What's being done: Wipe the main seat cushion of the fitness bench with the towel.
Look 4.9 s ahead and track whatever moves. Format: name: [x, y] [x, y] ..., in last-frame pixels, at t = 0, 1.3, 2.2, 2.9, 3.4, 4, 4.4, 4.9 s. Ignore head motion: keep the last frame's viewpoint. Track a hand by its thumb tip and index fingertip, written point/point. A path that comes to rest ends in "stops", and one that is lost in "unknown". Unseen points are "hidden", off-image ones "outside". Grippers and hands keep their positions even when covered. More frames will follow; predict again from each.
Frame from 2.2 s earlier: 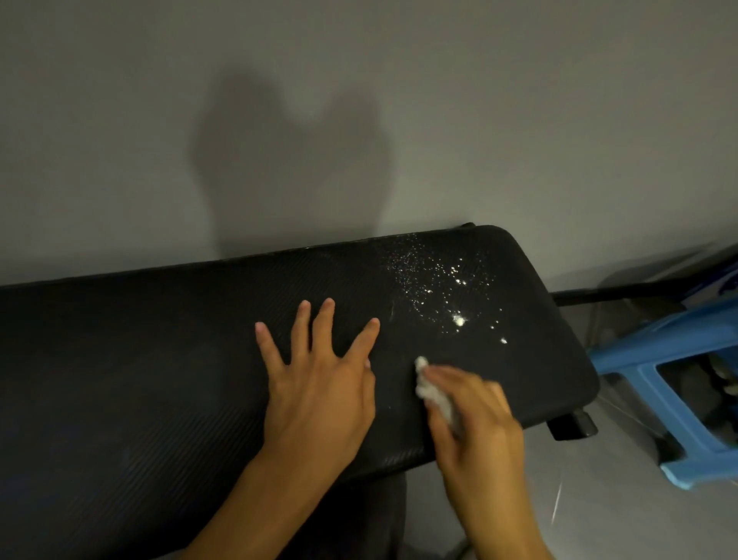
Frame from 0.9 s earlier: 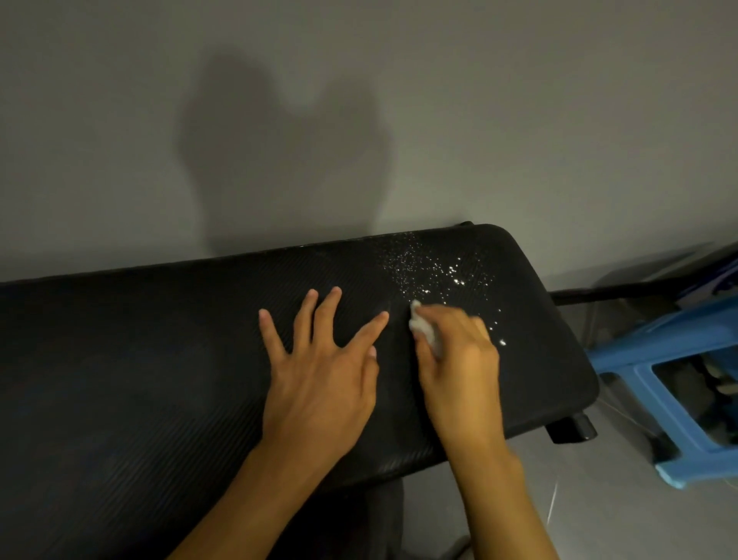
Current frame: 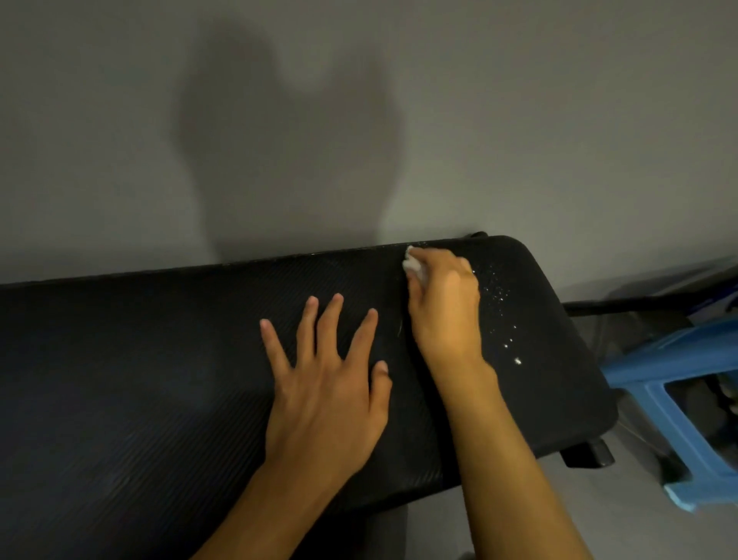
small white towel: [415, 267] [422, 339] [437, 297] [417, 414] [470, 421] [479, 325] [469, 320] [461, 326]
left hand: [377, 367]/[363, 317] [373, 363]/[362, 320] [375, 369]/[364, 326] [373, 369]/[367, 328] [401, 390]/[400, 351] [435, 371]/[430, 324] [431, 372]/[422, 327] [424, 371]/[414, 326]
right hand: [412, 269]/[414, 251] [413, 350]/[412, 318] [438, 305]/[439, 283] [415, 425]/[409, 385] [460, 429]/[456, 394] [472, 338]/[475, 306] [464, 329]/[465, 302] [455, 338]/[451, 309]

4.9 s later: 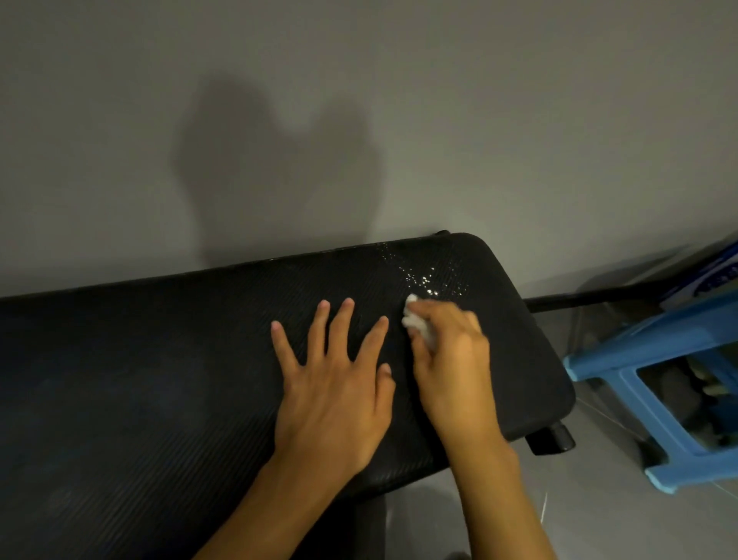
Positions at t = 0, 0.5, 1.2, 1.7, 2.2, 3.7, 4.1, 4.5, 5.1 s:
small white towel: [417, 322] [420, 368] [412, 339] [397, 282] [379, 246] [452, 360] [438, 344] [416, 337] [441, 303]
left hand: [382, 368]/[374, 325] [381, 369]/[374, 326] [382, 370]/[374, 326] [374, 363]/[360, 319] [374, 356]/[356, 312] [391, 375]/[388, 330] stops
right hand: [412, 334]/[407, 305] [411, 374]/[411, 343] [404, 344]/[410, 324] [396, 289]/[398, 277] [382, 248]/[384, 244] [451, 365]/[454, 343] [440, 346]/[442, 332] [422, 340]/[420, 325] [444, 305]/[443, 297]

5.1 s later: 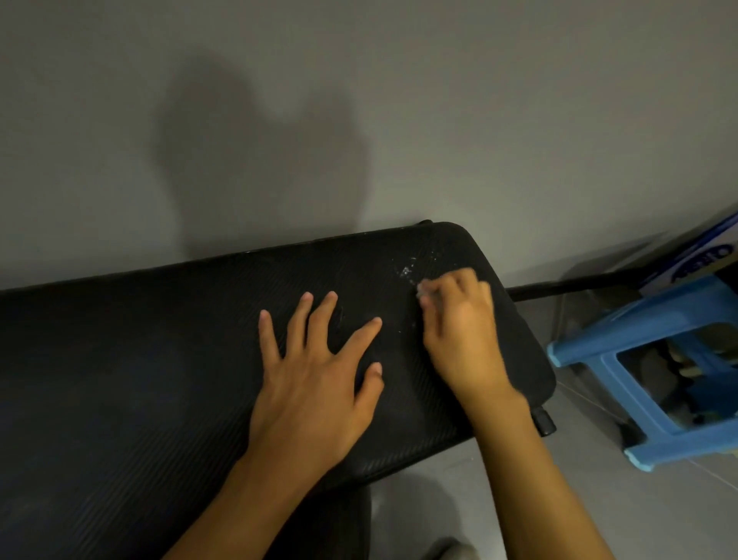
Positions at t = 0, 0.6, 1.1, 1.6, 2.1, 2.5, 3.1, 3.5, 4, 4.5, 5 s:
small white towel: [423, 293] [413, 258] [409, 268] [396, 303] [385, 281] [403, 271] [387, 314] [388, 311] [450, 282] [394, 259] [329, 236]
left hand: [372, 366]/[368, 322] [373, 366]/[369, 321] [373, 369]/[369, 324] [372, 369]/[368, 324] [376, 365]/[367, 320] [374, 368]/[364, 324] [366, 368]/[341, 317] [336, 387]/[316, 341] [335, 384]/[318, 334] [334, 388]/[319, 341] [313, 370]/[296, 305]
right hand: [425, 295]/[425, 287] [416, 256]/[413, 250] [418, 272]/[411, 267] [403, 306]/[398, 306] [391, 283]/[387, 275] [409, 272]/[405, 270] [385, 313]/[384, 306] [389, 312]/[386, 303] [452, 283]/[454, 279] [392, 260]/[395, 250] [332, 241]/[338, 235]

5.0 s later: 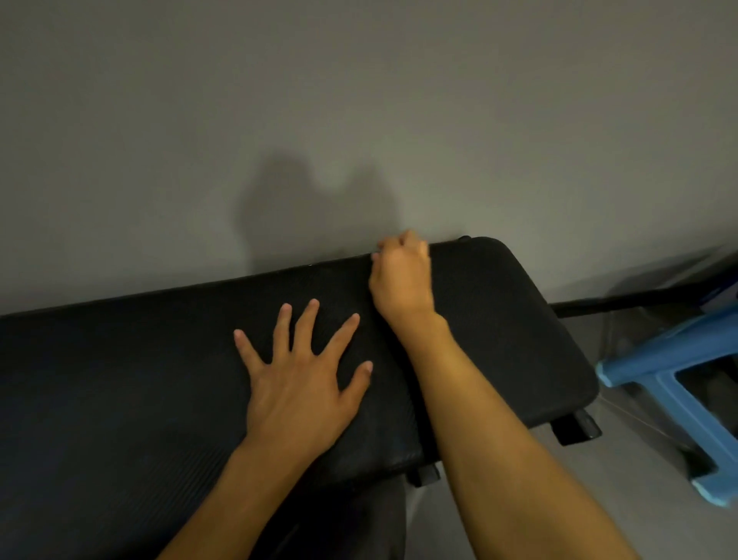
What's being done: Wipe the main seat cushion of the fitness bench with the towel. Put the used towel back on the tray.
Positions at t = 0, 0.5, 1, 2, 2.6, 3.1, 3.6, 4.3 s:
small white towel: [378, 251] [393, 277] [410, 301] hidden hidden hidden hidden outside
right hand: [380, 255]/[385, 250] [393, 277]/[395, 266] [411, 304]/[412, 288] unknown

